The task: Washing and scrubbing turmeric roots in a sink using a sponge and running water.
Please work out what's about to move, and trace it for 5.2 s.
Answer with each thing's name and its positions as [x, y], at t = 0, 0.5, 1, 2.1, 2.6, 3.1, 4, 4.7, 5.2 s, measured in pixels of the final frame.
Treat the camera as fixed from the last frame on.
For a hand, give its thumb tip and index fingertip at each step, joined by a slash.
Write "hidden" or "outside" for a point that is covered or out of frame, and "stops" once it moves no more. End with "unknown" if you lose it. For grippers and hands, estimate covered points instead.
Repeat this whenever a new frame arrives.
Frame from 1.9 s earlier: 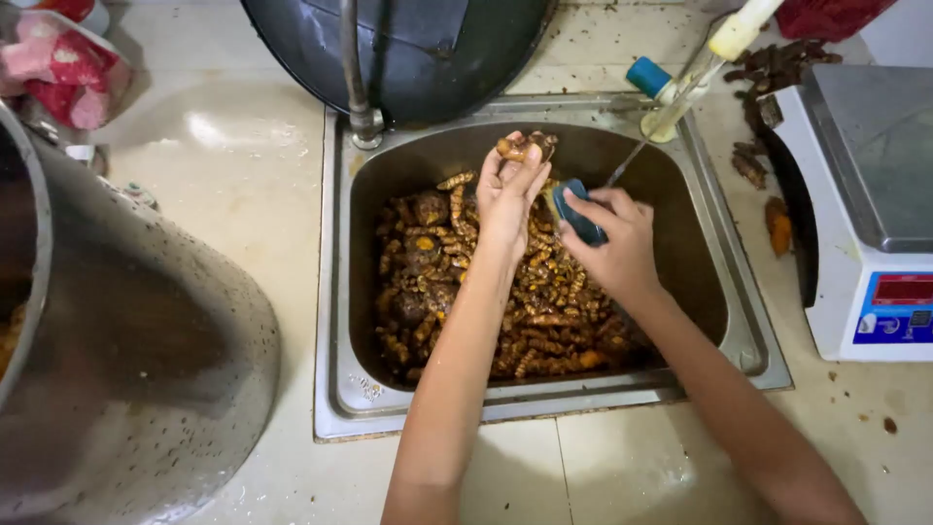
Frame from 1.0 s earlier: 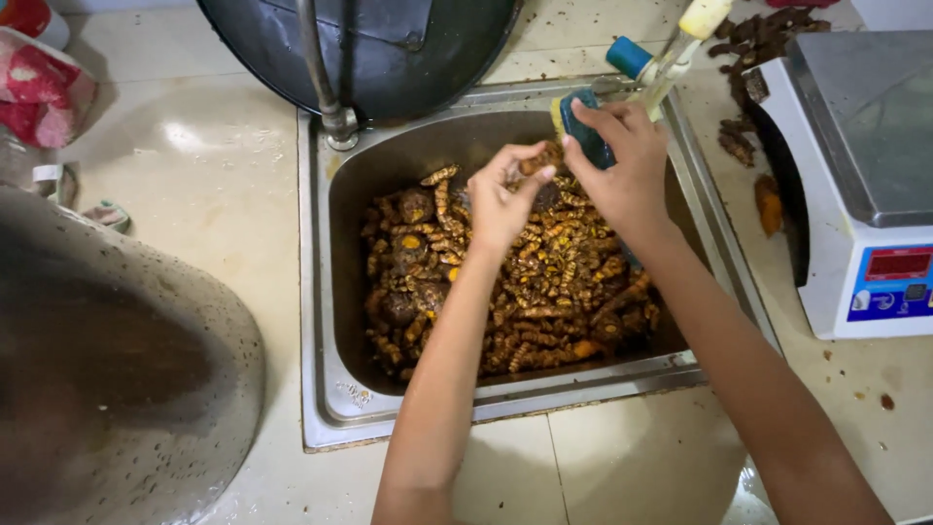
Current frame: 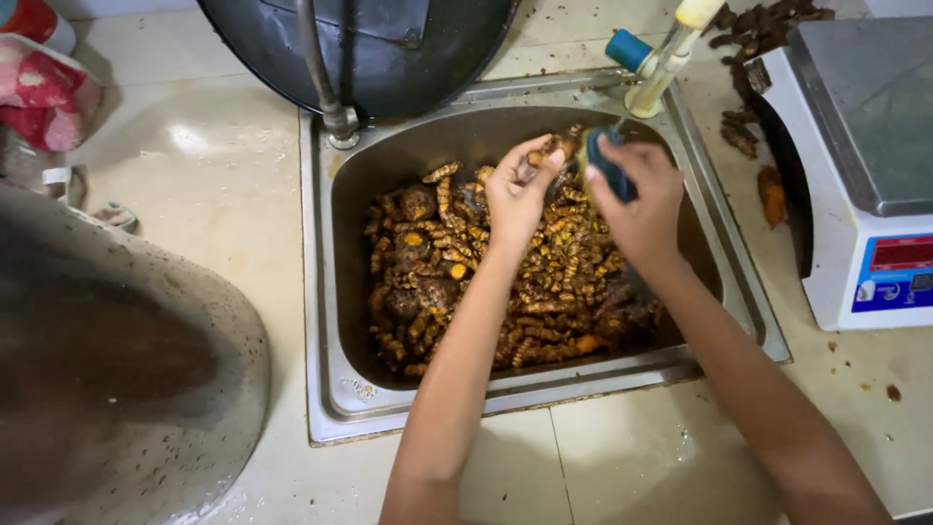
blue scrub brush with yellow head: [608, 168] [603, 147] [595, 206] [609, 167] [590, 174] [588, 181] [601, 184] [577, 172] [578, 174]
knobby turmeric root: [554, 149] [563, 161] [569, 163] hidden hidden hidden hidden hidden hidden
left hand: [564, 155]/[552, 136] [556, 158]/[554, 157] [564, 170]/[558, 164] [377, 260]/[382, 209] unknown
right hand: [590, 174]/[596, 144] [582, 156]/[590, 124] [578, 218]/[579, 187] [600, 174]/[644, 123] [582, 192]/[619, 129] [579, 194]/[613, 135] [604, 163]/[590, 148] [583, 180]/[581, 143] [580, 180]/[580, 143]

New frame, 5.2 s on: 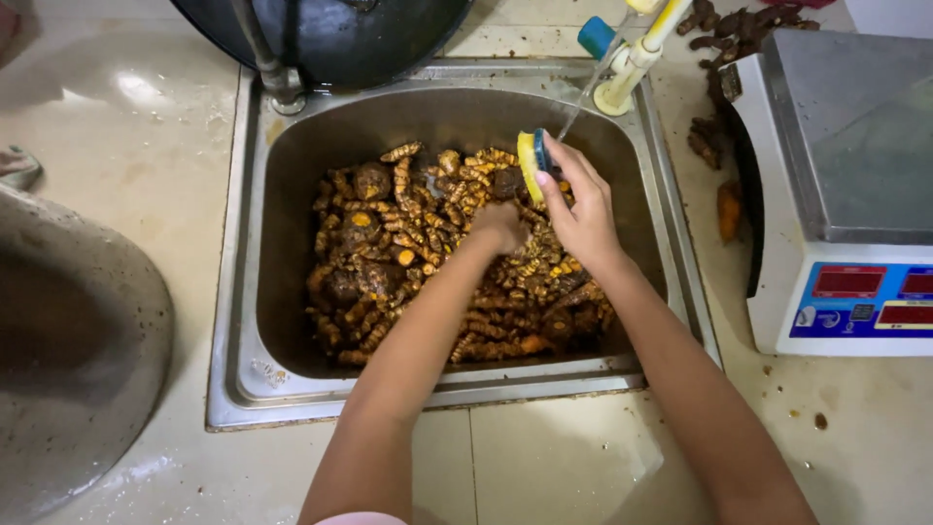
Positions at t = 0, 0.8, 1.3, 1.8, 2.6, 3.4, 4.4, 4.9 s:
blue scrub brush with yellow head: [536, 166] [546, 179] [555, 202] [546, 189] [549, 186] [550, 193] [549, 204] [560, 188]
left hand: [528, 233]/[513, 229] [519, 174]/[520, 153] [519, 160]/[516, 149] [514, 173]/[509, 151] [515, 169]/[512, 137] [517, 158]/[515, 129] [521, 163]/[528, 139] [525, 176]/[527, 152]
right hand: [539, 173]/[541, 134] [527, 187]/[540, 155] [541, 193]/[556, 169] [523, 194]/[540, 166] [523, 199]/[530, 166] [531, 207]/[534, 178] [529, 215]/[528, 189] [543, 205]/[544, 173]

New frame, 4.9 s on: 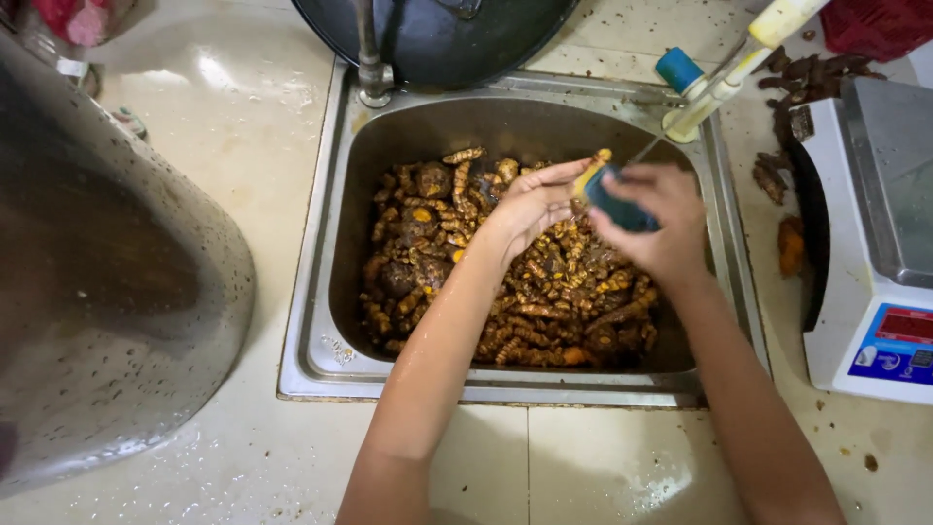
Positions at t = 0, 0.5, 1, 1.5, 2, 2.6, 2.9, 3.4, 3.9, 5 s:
blue scrub brush with yellow head: [620, 201] [625, 199] [633, 202] [625, 194] [626, 198] [636, 166] [618, 199] [647, 161] [670, 140] [667, 185]
long ridged turmeric root: [595, 165] [594, 162] [609, 166] [608, 159] [599, 152] [610, 158] [590, 140] [604, 148] [606, 140] [620, 159]
left hand: [584, 187]/[586, 165] [584, 185]/[592, 154] [596, 196]/[602, 157] [590, 188]/[596, 157] [595, 183]/[588, 145] [607, 190]/[600, 150] [588, 173]/[575, 127] [594, 169]/[592, 137] [602, 168]/[597, 137] [607, 176]/[608, 159]
right hand: [600, 216]/[607, 185] [600, 206]/[611, 178] [605, 213]/[617, 185] [607, 197]/[617, 173] [598, 193]/[617, 184] [607, 165]/[630, 146] [588, 199]/[604, 183] [621, 170]/[628, 140] [645, 144]/[656, 109] [647, 184]/[641, 137]

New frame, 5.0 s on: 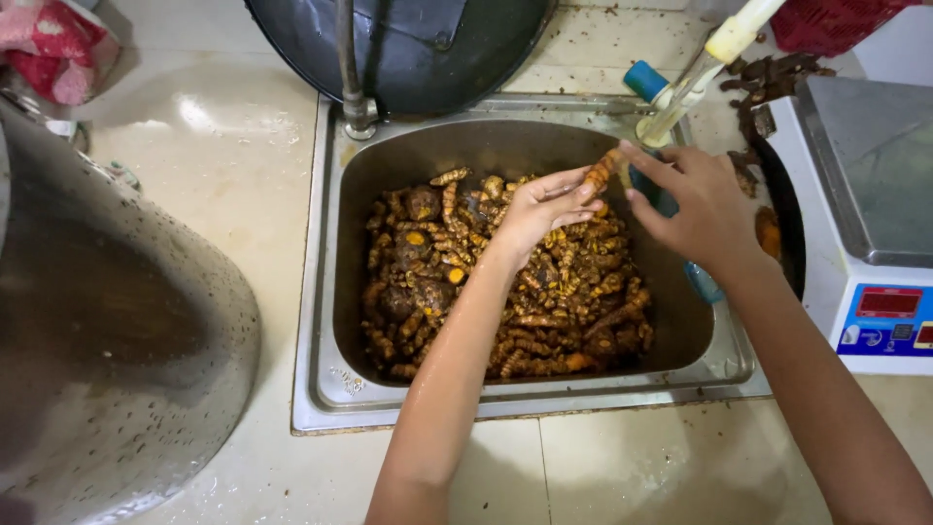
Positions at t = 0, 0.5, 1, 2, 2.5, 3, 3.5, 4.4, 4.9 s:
blue scrub brush with yellow head: [652, 193] [644, 185] [625, 198] [615, 180] [600, 209] [641, 152] [615, 203] [611, 194] [629, 199]
long ridged turmeric root: [604, 171] [593, 164] [593, 160] [565, 155] [587, 170] [596, 169] [601, 172] [583, 177] [592, 172]
left hand: [593, 188]/[592, 171] [584, 179]/[583, 163] [583, 175]/[580, 162] [565, 174]/[561, 158] [562, 179]/[567, 168] [595, 198]/[584, 159] [584, 196]/[589, 178] [578, 197]/[576, 164] [582, 203]/[582, 162]
right hand: [632, 193]/[622, 148] [615, 186]/[607, 142] [608, 190]/[610, 152] [593, 179]/[639, 121] [576, 223]/[579, 179] [625, 155]/[650, 105] [592, 212]/[601, 163] [596, 187]/[622, 159] [606, 205]/[613, 181]

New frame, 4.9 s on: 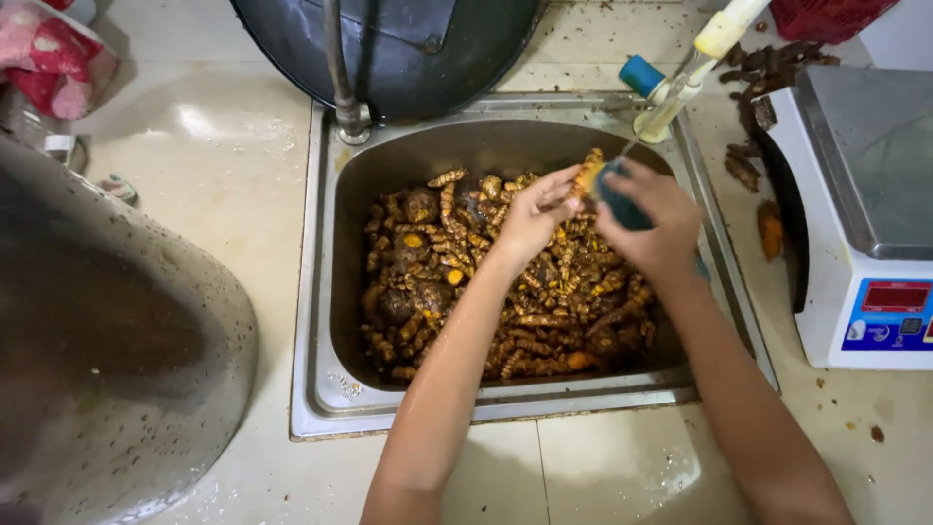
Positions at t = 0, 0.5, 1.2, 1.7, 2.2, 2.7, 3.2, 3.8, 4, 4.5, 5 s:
blue scrub brush with yellow head: [624, 200] [629, 190] [609, 194] [621, 184] [645, 173] [620, 180] [617, 227] [629, 227] [627, 231] [613, 236] [609, 238]
long ridged turmeric root: [588, 172] [591, 191] [573, 168] [585, 178] [610, 185] [586, 176] [587, 164] [603, 182] [599, 182] [591, 196] [584, 193]
left hand: [578, 203]/[577, 163] [593, 219]/[587, 174] [572, 203]/[567, 179] [587, 202]/[575, 160] [605, 204]/[597, 162] [580, 194]/[576, 159] [582, 185]/[574, 148] [591, 192]/[589, 168] [590, 192]/[589, 171] [580, 203]/[590, 184] [586, 194]/[582, 178]
right hand: [602, 206]/[607, 182] [611, 190]/[620, 167] [584, 199]/[594, 180] [603, 189]/[616, 169] [618, 180]/[628, 161] [593, 190]/[602, 168] [592, 237]/[603, 205] [609, 239]/[630, 181] [608, 244]/[635, 176] [588, 250]/[613, 169] [584, 249]/[601, 176]

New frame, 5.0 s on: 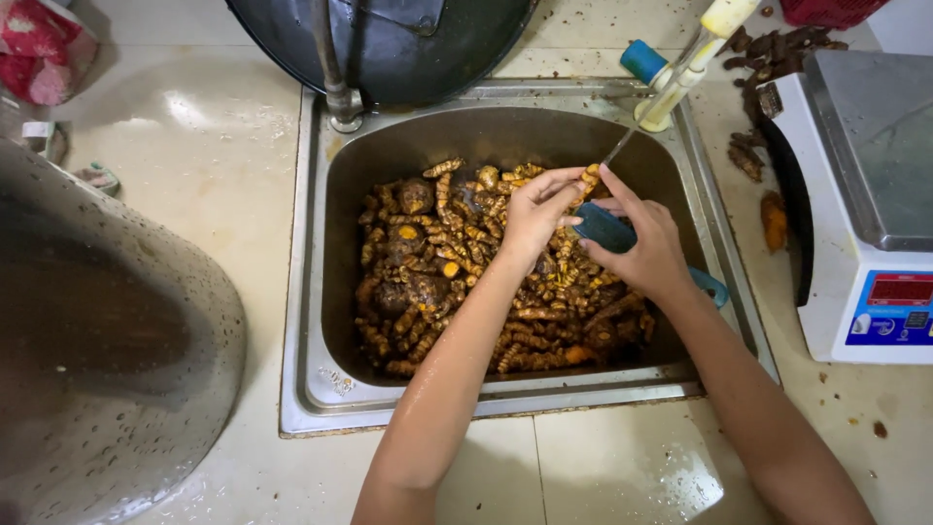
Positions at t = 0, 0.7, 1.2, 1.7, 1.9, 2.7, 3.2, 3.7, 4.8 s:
right hand: [582, 242]/[600, 167] [577, 248]/[594, 168] [575, 250]/[590, 172] [579, 251]/[592, 173] [578, 249]/[592, 170] [578, 252]/[595, 172] [579, 254]/[595, 174] [579, 254]/[598, 171] [580, 253]/[622, 168]

